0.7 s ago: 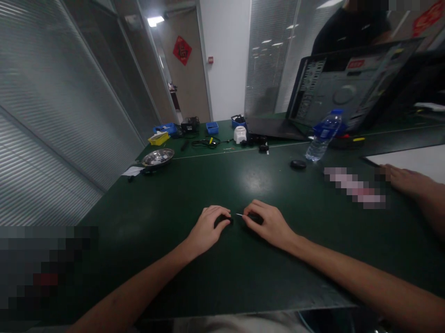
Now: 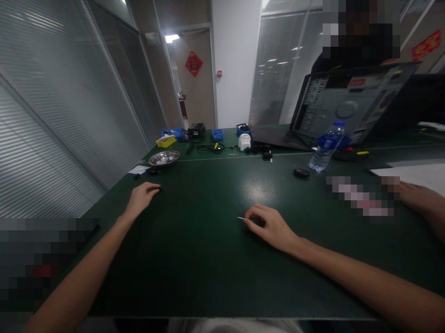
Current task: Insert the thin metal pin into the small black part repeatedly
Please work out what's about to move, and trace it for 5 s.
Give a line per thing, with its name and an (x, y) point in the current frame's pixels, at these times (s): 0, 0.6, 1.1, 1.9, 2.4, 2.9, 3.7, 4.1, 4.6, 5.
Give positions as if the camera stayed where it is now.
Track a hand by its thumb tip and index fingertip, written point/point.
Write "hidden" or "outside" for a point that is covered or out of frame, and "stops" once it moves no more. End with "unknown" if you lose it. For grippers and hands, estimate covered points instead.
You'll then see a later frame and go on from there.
thin metal pin tool with black handle: (250, 220) (251, 221) (251, 221) (250, 222) (250, 223) (249, 223) (249, 226) (249, 229) (246, 230) (244, 230)
small black plastic shell: (158, 188) (129, 191) (128, 191) (130, 191) (134, 194) (144, 197) (227, 228) stops
left hand: (159, 190)/(161, 187) (128, 191)/(131, 188) (130, 190)/(129, 190) (133, 191)/(131, 190) (137, 193)/(135, 192) (148, 194)/(147, 192) (236, 235)/(239, 221) (232, 232)/(236, 228) (233, 232)/(237, 228) (235, 232)/(240, 230)
right hand: (248, 220)/(248, 223) (247, 221)/(248, 224) (247, 221)/(247, 224) (247, 223)/(247, 225) (247, 224)/(247, 225) (246, 224)/(247, 225) (246, 228)/(246, 226) (246, 231)/(246, 231) (244, 231)/(243, 231) (240, 232)/(240, 232)

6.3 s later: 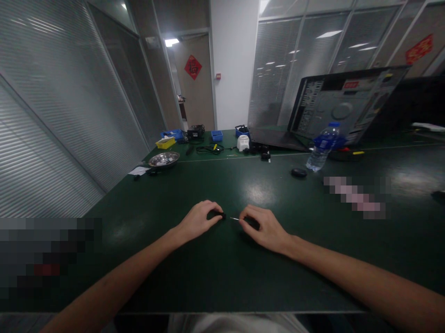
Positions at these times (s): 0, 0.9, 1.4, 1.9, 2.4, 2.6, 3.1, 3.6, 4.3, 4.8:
small black plastic shell: (220, 216) (131, 189) (132, 189) (132, 188) (132, 188) (135, 187) (203, 198) (226, 222) stops
left hand: (221, 218)/(224, 214) (132, 188)/(133, 186) (132, 189)/(133, 187) (132, 189)/(132, 188) (131, 189)/(133, 188) (135, 189)/(139, 185) (202, 201)/(211, 197) (227, 227)/(236, 212) (228, 223)/(231, 220) (228, 224)/(233, 220)

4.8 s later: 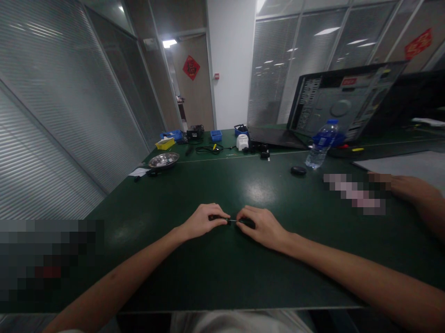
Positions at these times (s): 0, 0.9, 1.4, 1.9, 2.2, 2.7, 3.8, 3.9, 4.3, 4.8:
small black plastic shell: (225, 220) (228, 222) (229, 223) (225, 221) (221, 218) (189, 193) (141, 188) (141, 187) (142, 189) hidden
left hand: (227, 223)/(232, 219) (230, 225)/(236, 221) (227, 214)/(231, 213) (228, 227)/(234, 220) (228, 222)/(232, 217) (190, 196)/(195, 191) (141, 187)/(144, 185) (141, 187)/(144, 185) (143, 189)/(144, 187) (146, 187)/(145, 189)

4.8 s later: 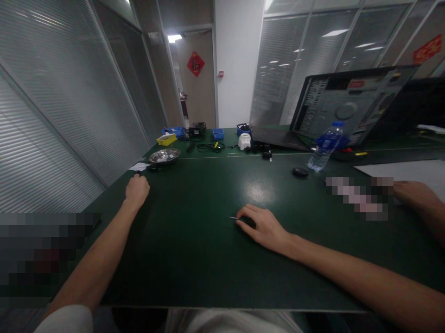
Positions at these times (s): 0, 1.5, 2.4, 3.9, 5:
small black plastic shell: hidden (230, 219) (228, 219) (230, 221) (141, 182)
left hand: (147, 182)/(145, 183) (229, 221)/(240, 216) (230, 221)/(236, 217) (222, 214)/(231, 209) (145, 182)/(145, 180)

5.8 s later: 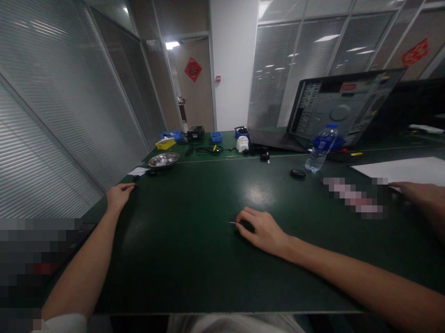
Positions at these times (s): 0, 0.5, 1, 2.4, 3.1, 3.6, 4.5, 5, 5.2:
small black plastic shell: (131, 187) (133, 188) (135, 186) (133, 185) (134, 186) (142, 187) stops

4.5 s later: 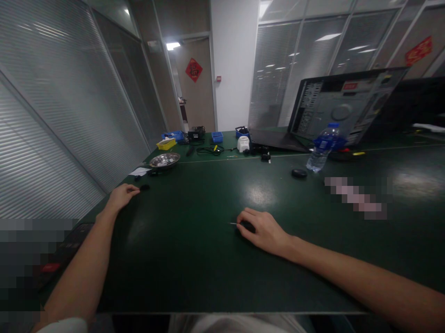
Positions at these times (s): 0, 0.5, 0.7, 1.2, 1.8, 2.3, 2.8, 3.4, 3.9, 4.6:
small black plastic shell: (145, 188) (145, 188) (145, 188) (143, 187) (153, 189) (230, 223) stops
left hand: (138, 192)/(139, 191) (134, 189)/(132, 189) (138, 186)/(137, 184) (143, 187)/(144, 185) (156, 190)/(155, 188) (235, 230)/(237, 225) stops
right hand: (240, 227)/(239, 225) (240, 227)/(239, 225) (240, 227)/(239, 225) (240, 227)/(239, 225) (240, 227)/(239, 225) (242, 226)/(240, 225) (250, 223)/(247, 223) (247, 228)/(244, 226) (243, 228)/(240, 226) (242, 230)/(240, 227)

